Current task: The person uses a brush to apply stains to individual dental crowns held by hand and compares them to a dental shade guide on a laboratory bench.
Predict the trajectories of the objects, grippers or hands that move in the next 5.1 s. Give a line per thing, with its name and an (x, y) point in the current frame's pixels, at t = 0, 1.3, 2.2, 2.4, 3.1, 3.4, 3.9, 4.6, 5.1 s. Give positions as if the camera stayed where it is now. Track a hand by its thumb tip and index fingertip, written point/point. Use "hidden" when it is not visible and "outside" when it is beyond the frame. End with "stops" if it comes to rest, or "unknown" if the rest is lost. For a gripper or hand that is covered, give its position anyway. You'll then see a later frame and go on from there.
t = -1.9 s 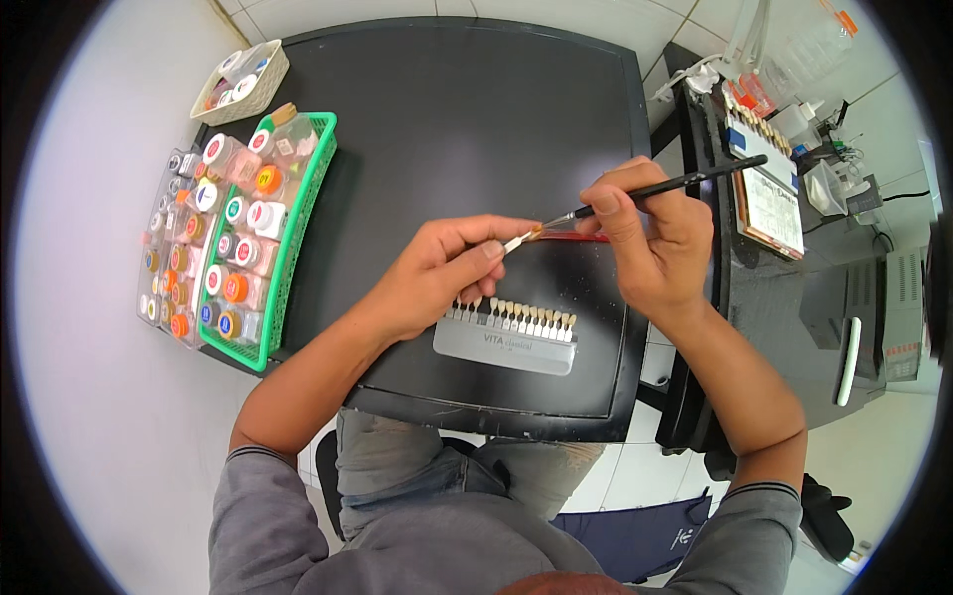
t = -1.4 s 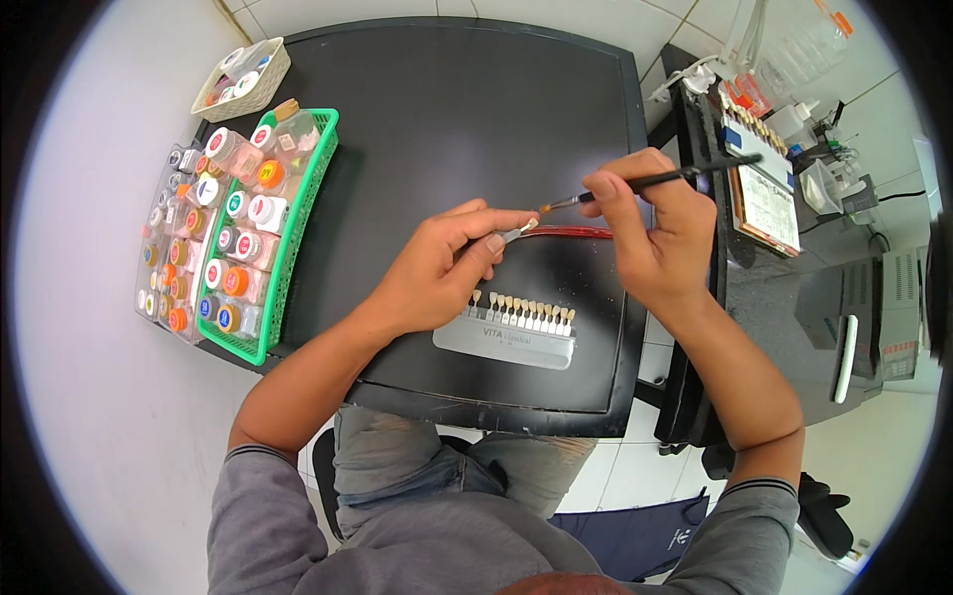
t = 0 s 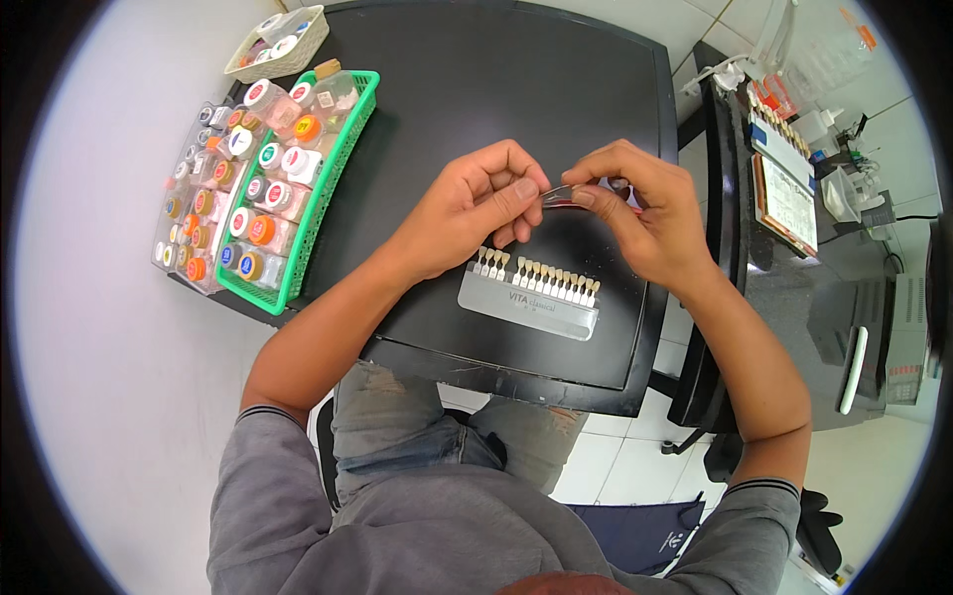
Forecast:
thin black-handled brush: (610, 183) (546, 235) (548, 257) (550, 252) (546, 247) (552, 228) (537, 253) stops
tooth shade tab on a metal stem: (548, 193) (512, 253) (507, 258) (507, 257) (510, 269) stops
left hand: (533, 183)/(542, 187) (487, 320)/(469, 262) (485, 319)/(470, 258) (485, 318)/(470, 257) (484, 319)/(472, 262) stops
right hand: (584, 197)/(575, 178) (538, 238)/(519, 227) (533, 237)/(513, 224) (533, 235)/(514, 222) (549, 247)/(524, 235) (546, 236)/(542, 229) (537, 259)/(532, 249) stops

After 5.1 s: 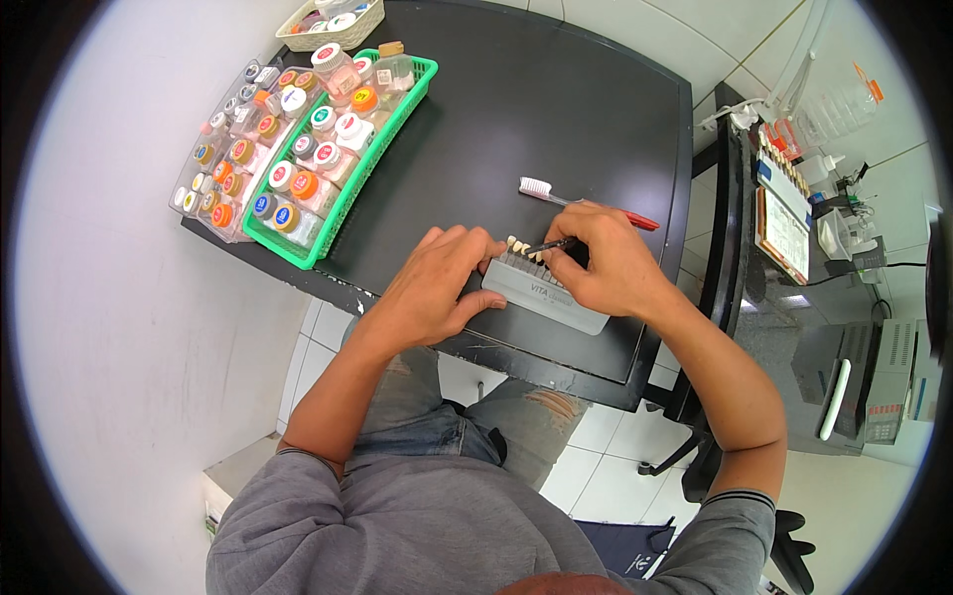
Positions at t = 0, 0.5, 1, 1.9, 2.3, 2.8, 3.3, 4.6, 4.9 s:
thin black-handled brush: (560, 244) (616, 182) (631, 193) (692, 179) (694, 185) (692, 193) (698, 190) (667, 216) (689, 201)
tooth shade tab on a metal stem: hidden (580, 217) (586, 207) (581, 189) (578, 190) (580, 196) (582, 202) stops
left hand: (502, 304)/(498, 255) (501, 304)/(501, 246) (572, 229)/(573, 200) (570, 205)/(579, 191) (569, 205)/(579, 193) (572, 209)/(582, 201) (572, 214)/(585, 198) stops
right hand: (555, 257)/(559, 249) (597, 196)/(602, 196) (611, 197)/(608, 191) (692, 161)/(660, 163) (658, 178)/(648, 175) (644, 185)/(644, 183) (647, 185)/(645, 185) (625, 200)/(626, 199) (633, 192)/(638, 188)

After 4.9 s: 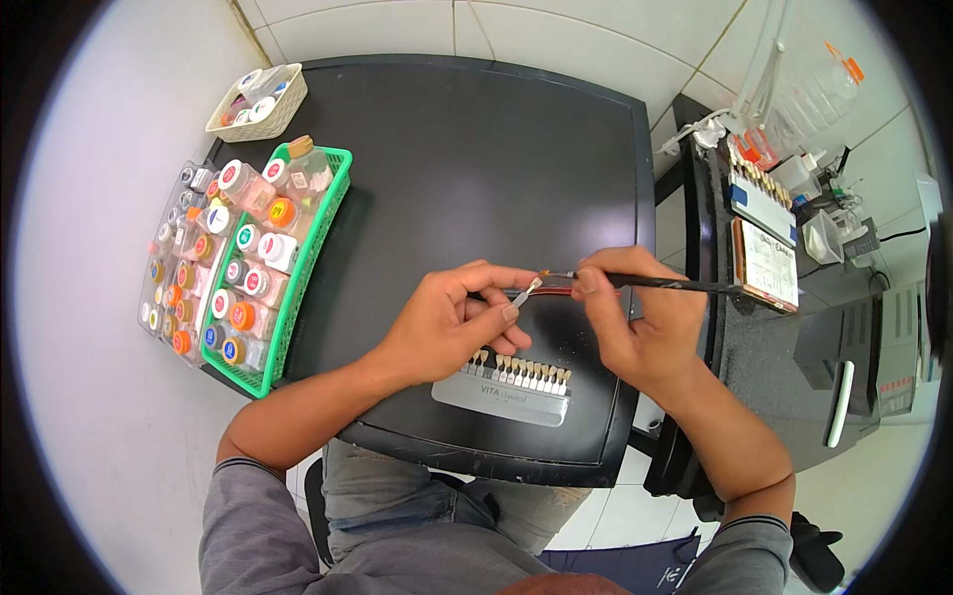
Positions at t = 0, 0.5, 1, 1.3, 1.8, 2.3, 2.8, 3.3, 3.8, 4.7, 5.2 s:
thin black-handled brush: (643, 281) (643, 276) (649, 282) (623, 283) (644, 272) (649, 276) (631, 286) (643, 284) (656, 270) (639, 301) (631, 296)

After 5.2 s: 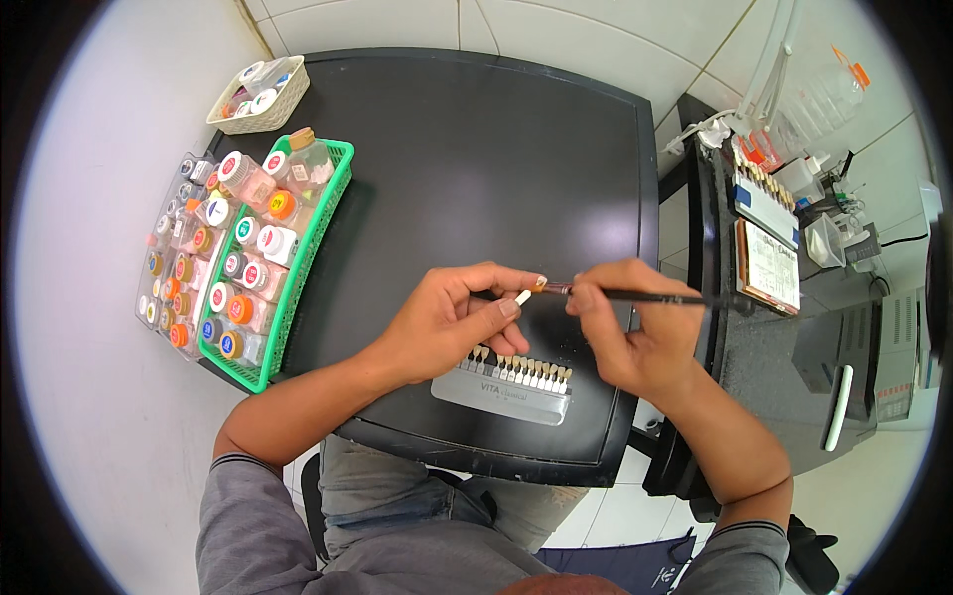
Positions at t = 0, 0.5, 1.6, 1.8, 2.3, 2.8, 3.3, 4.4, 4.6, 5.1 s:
thin black-handled brush: (637, 296) (638, 288) (665, 267) (666, 259) (649, 281) (643, 299) (642, 302) (646, 286) (626, 304) (656, 268)
right hand: (590, 279)/(593, 278) (591, 272)/(593, 273) (610, 258)/(605, 259) (610, 257)/(608, 256) (600, 271)/(599, 267) (601, 275)/(601, 272) (595, 278)/(595, 276) (574, 289)/(585, 276) (570, 292)/(575, 284) (590, 269)/(597, 274)

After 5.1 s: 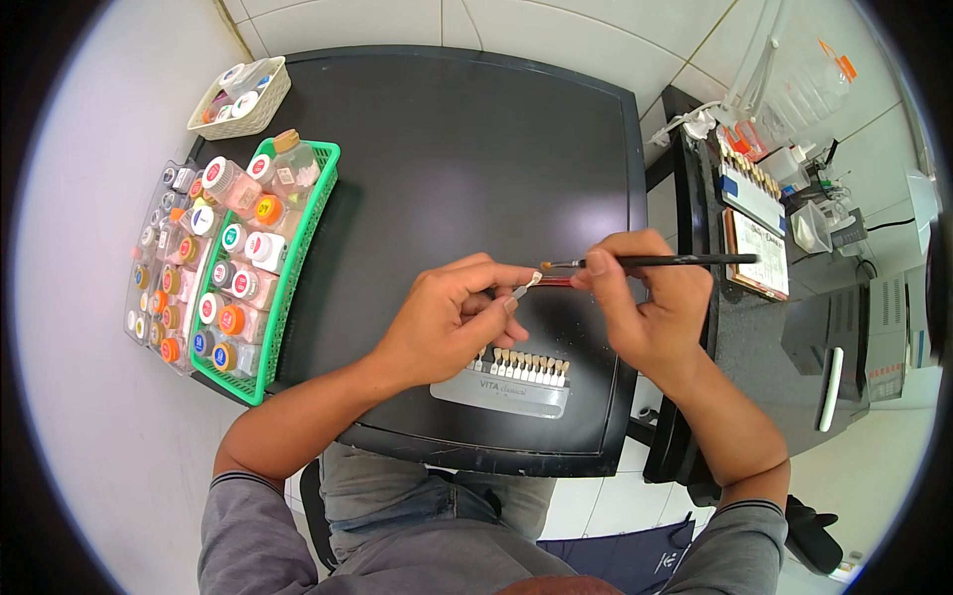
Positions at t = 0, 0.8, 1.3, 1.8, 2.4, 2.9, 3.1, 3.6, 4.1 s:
thin black-handled brush: (649, 260) (636, 270) (592, 276) (589, 286) (634, 260) (646, 279) (647, 274) (640, 293) (626, 308)
tooth shade tab on a metal stem: (523, 289) (520, 290) (517, 280) (525, 288) (504, 269) (510, 277) stops
left hand: (511, 302)/(534, 282) (511, 302)/(533, 281) (503, 288)/(530, 277) (517, 299)/(535, 284) (497, 285)/(520, 264) (500, 289)/(527, 270) unknown
right hand: (584, 263)/(591, 269) (577, 266)/(583, 267) (565, 274)/(553, 253) (551, 291)/(553, 277) (580, 260)/(575, 222) (576, 273)/(575, 261) (573, 274)/(576, 263) (564, 282)/(572, 276) (547, 305)/(554, 285)

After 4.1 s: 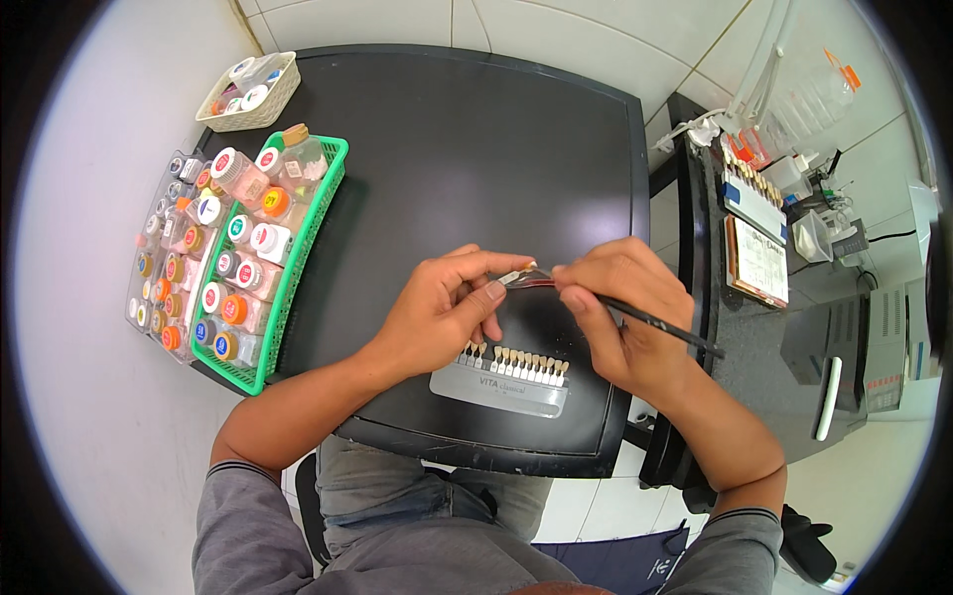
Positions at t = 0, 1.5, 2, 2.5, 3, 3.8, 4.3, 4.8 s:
thin black-handled brush: (627, 308) (639, 285) (645, 286) (614, 214) (596, 240) (558, 248) (555, 238) (556, 296)
tooth shade tab on a metal stem: (512, 277) (513, 276) (514, 274) (517, 254) (528, 275) (431, 368) (441, 335) (498, 333)
left hand: (505, 287)/(529, 267) (505, 290)/(529, 267) (507, 283)/(532, 261) (508, 272)/(520, 231) (518, 284)/(529, 243) (418, 365)/(423, 357) (424, 353)/(428, 341) (480, 352)/(479, 340)
right hand: (549, 304)/(557, 284) (576, 275)/(576, 269) (579, 271)/(581, 264) (581, 241)/(563, 230) (548, 268)/(545, 259) (557, 273)/(559, 248) (544, 278)/(543, 249) (513, 339)/(509, 313)

